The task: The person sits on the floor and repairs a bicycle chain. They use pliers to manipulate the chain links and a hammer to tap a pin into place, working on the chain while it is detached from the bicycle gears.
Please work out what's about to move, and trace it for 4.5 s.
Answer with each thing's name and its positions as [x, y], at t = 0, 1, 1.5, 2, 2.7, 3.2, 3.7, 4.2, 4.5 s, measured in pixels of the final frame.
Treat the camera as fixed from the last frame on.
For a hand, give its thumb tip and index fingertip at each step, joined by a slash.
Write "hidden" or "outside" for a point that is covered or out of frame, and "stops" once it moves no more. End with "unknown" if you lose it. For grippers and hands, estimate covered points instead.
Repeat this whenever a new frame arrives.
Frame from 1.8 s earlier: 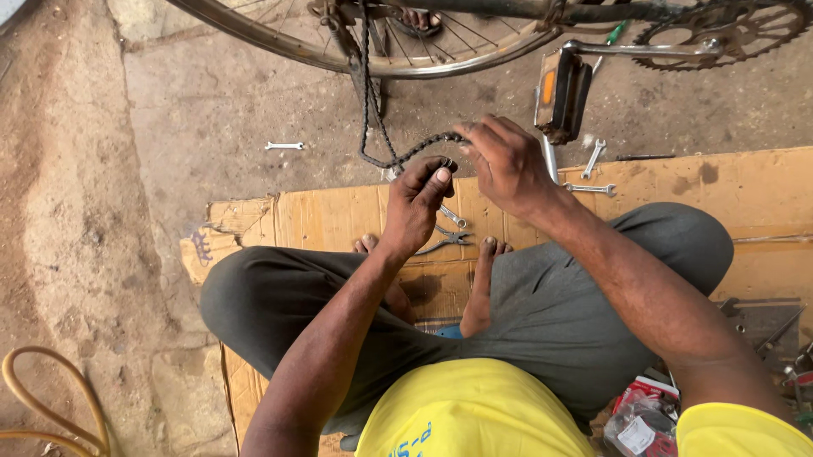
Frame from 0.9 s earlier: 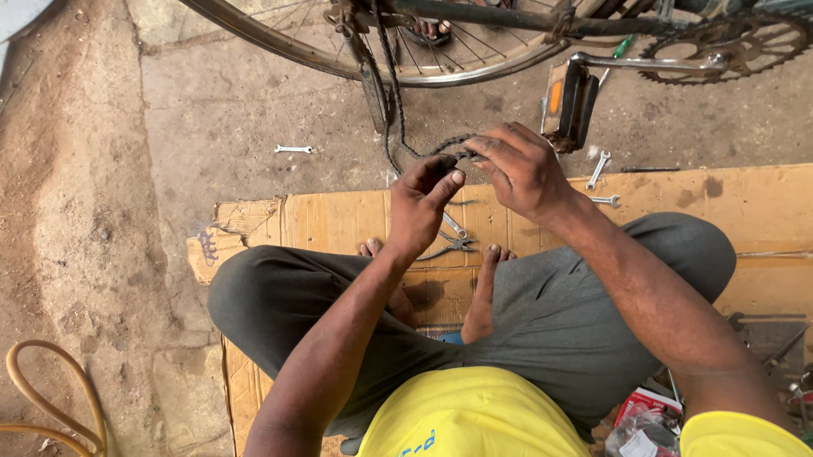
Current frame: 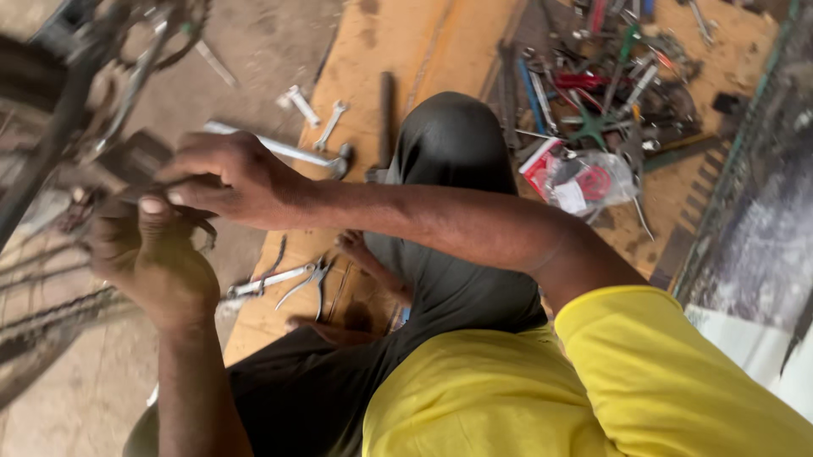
bicycle chain: [159, 193] [198, 174] [269, 136] [188, 232] [171, 249] [187, 259] [193, 257] [203, 264] [199, 262]
long metal tool with red grip: hidden hidden hidden hidden hidden [553, 101] [525, 69] [533, 76] [554, 86]
red-handled screwdriver: [579, 81] [579, 81] [579, 81] [579, 81] [542, 136] [587, 103] stops
left hand: [148, 197]/[158, 199] [161, 142]/[169, 160] [281, 135]/[286, 136] [262, 172]/[259, 170] [246, 194]/[238, 188] [258, 210]/[251, 203] [262, 208]/[255, 201] [269, 221]/[261, 215] [266, 215]/[258, 210]
right hand: [172, 198]/[160, 186] [187, 132]/[188, 131] [483, 122]/[479, 118] [573, 106]/[594, 97] [472, 204]/[477, 164] [558, 100]/[571, 96] [486, 154]/[488, 127] [505, 90]/[524, 90] [506, 127]/[532, 109]

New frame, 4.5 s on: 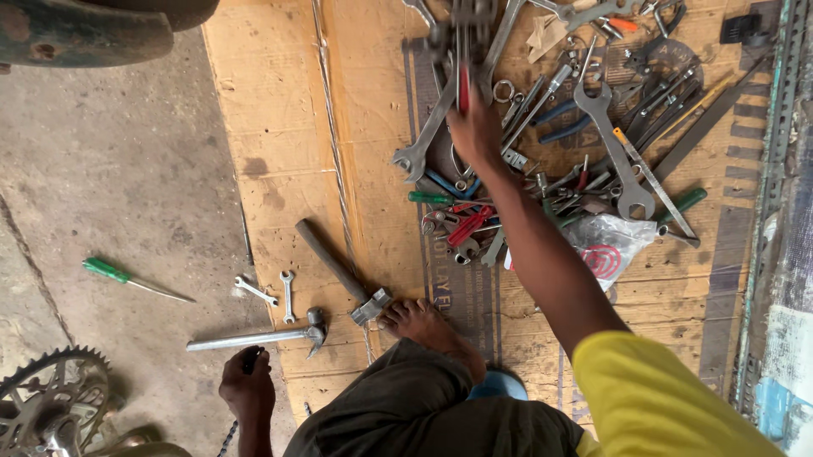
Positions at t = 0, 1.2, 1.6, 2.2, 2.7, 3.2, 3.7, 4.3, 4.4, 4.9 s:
bicycle chain: [229, 438] [256, 383] [238, 391] outside outside outside outside outside outside outside
metal pliers: [316, 407] [316, 407] [316, 407] [316, 407] [308, 370] outside outside outside outside outside
long metal tool with red grip: [464, 79] [430, 125] [430, 125] [430, 125] hidden hidden hidden hidden hidden hidden
left hand: [263, 353]/[255, 348] [269, 371]/[262, 372] [254, 371]/[252, 368] outside outside outside outside outside outside outside
right hand: [451, 111]/[473, 68] [435, 18]/outside [387, 160]/[391, 139] unknown

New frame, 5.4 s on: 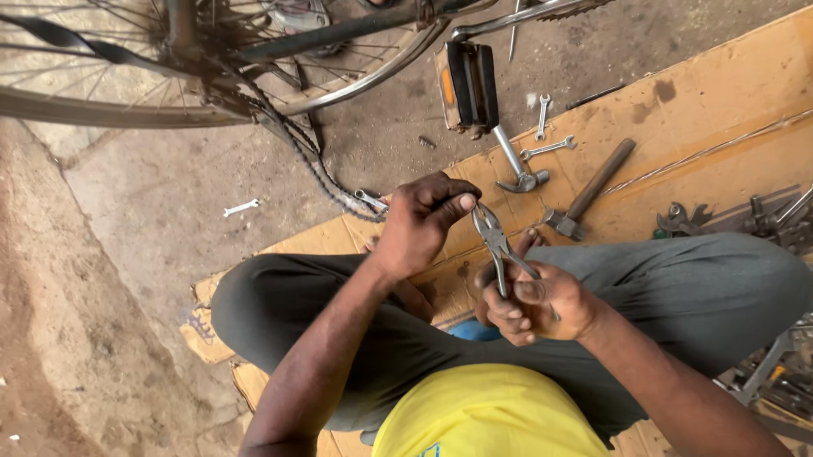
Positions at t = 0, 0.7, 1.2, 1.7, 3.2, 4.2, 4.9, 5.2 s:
bicycle chain: [343, 203] [378, 198] [378, 173] [365, 123] [319, 157] [389, 145] stops
metal pliers: [497, 244] [582, 202] [572, 200] [498, 166] hidden [563, 226] [568, 221] [580, 220]
left hand: [472, 203]/[474, 196] [519, 200]/[508, 187] [488, 180]/[492, 173] [406, 157]/[418, 158] [408, 168]/[416, 155] [487, 182]/[499, 167] [484, 182]/[505, 158] [486, 183]/[506, 157]
right hand: [523, 288]/[491, 292] [532, 258]/[530, 217] [510, 252]/[519, 227] [497, 173]/[502, 157] [519, 186]/[509, 173] [511, 265]/[503, 231] [515, 253]/[518, 214] [514, 247]/[523, 204]

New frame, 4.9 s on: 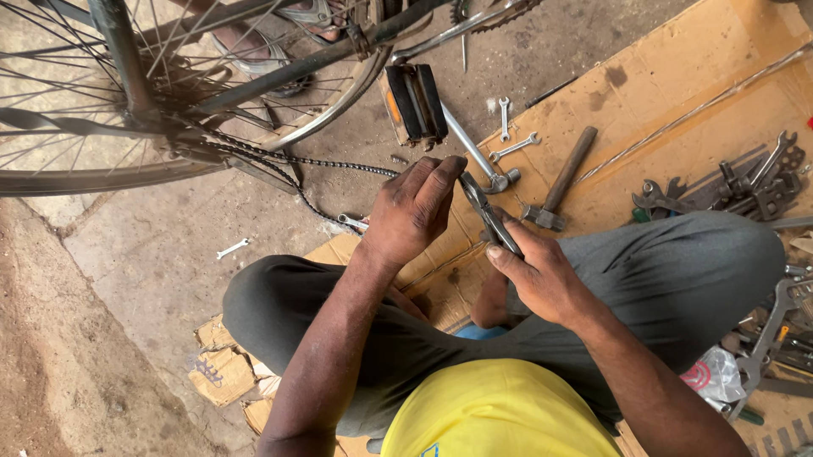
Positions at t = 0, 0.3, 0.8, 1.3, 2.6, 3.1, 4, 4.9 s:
bicycle chain: [349, 166] [352, 165] [350, 175] [357, 173] [353, 195] [348, 162] [333, 219] [365, 167]
metal pliers: [486, 213] [489, 212] [474, 225] [500, 236] [480, 265] [479, 224] [478, 211] [496, 193]
left hand: [448, 186]/[460, 161] [450, 186]/[462, 160] [454, 178]/[446, 187] [462, 207]/[462, 196] [467, 222]/[449, 224] [441, 177]/[431, 186] [407, 212]/[405, 204] [440, 232]/[438, 219]
right hand: [492, 249]/[491, 211] [490, 244]/[494, 201] [473, 260]/[477, 242] [503, 269]/[509, 261] [477, 318]/[459, 304] [479, 266]/[486, 249] [466, 233]/[463, 235] [478, 210]/[474, 209]

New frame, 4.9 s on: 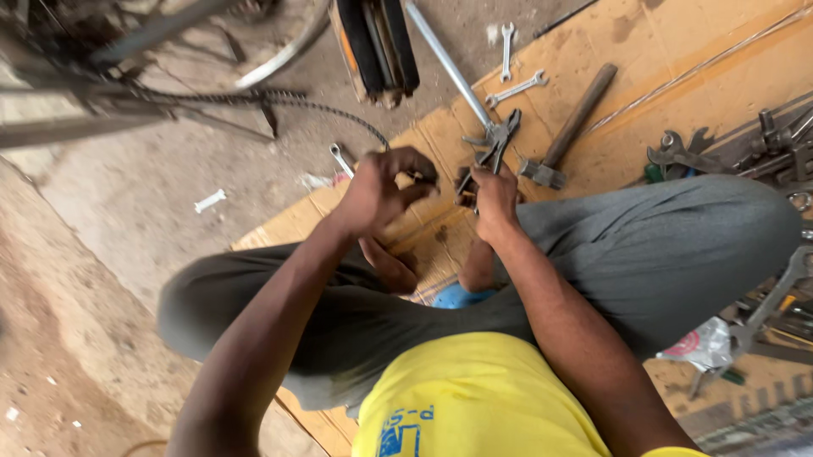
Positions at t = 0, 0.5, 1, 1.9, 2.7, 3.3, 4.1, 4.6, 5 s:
bicycle chain: [343, 114] [297, 155] [309, 204] [331, 204] [359, 197] [356, 176] [360, 172] [360, 173] [357, 179]
metal pliers: [495, 146] [495, 138] [469, 158] [451, 189] [483, 159] [469, 152] [444, 140] stops
left hand: [429, 192]/[427, 177] [438, 205]/[436, 189] [440, 151]/[432, 135] [460, 162]/[444, 164] [454, 146]/[447, 139] [469, 180]/[463, 145] [469, 174]/[466, 164] stops
right hand: [475, 165]/[469, 164] [471, 165]/[470, 159] [451, 171]/[451, 159] [429, 183]/[430, 175] [483, 195]/[475, 175] [476, 161]/[469, 152] [503, 149]/[500, 144] stops

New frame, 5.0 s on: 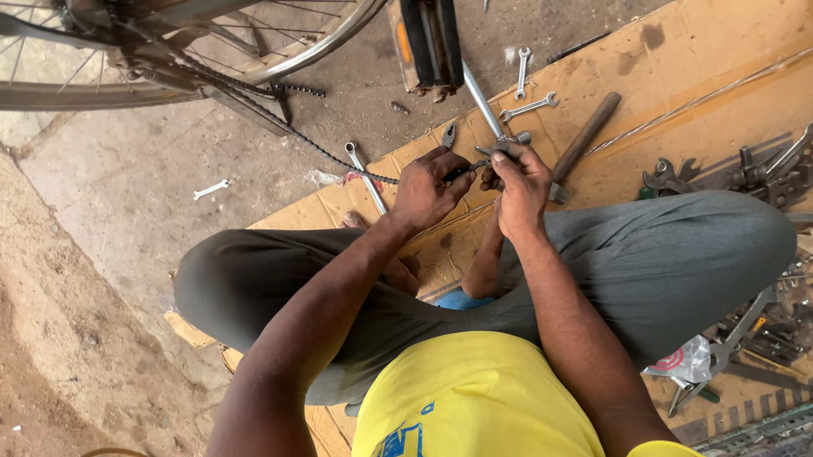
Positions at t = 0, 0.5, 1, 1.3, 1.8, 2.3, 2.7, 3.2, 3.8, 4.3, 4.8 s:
bicycle chain: [356, 169] [350, 162] [349, 162] [352, 164] [348, 149] [351, 158] [363, 154] [333, 121] [357, 132] [356, 132] [368, 127]
left hand: [471, 176]/[465, 167] [460, 175]/[457, 163] [458, 175]/[455, 162] [458, 175]/[456, 164] [444, 178]/[443, 161] [328, 94]/[324, 85] [310, 98]/[307, 91] [399, 138]/[402, 132] [438, 156]/[440, 140] [457, 158]/[463, 143] [467, 159]/[464, 147]
right hand: [499, 157]/[496, 148] [473, 166]/[468, 160] [483, 163]/[471, 146] [485, 162]/[476, 147] [466, 167]/[462, 161] [436, 182]/[436, 175] [434, 181]/[435, 172] [466, 158]/[464, 151] [467, 181]/[461, 168] [503, 164]/[506, 142] [509, 159]/[511, 133]

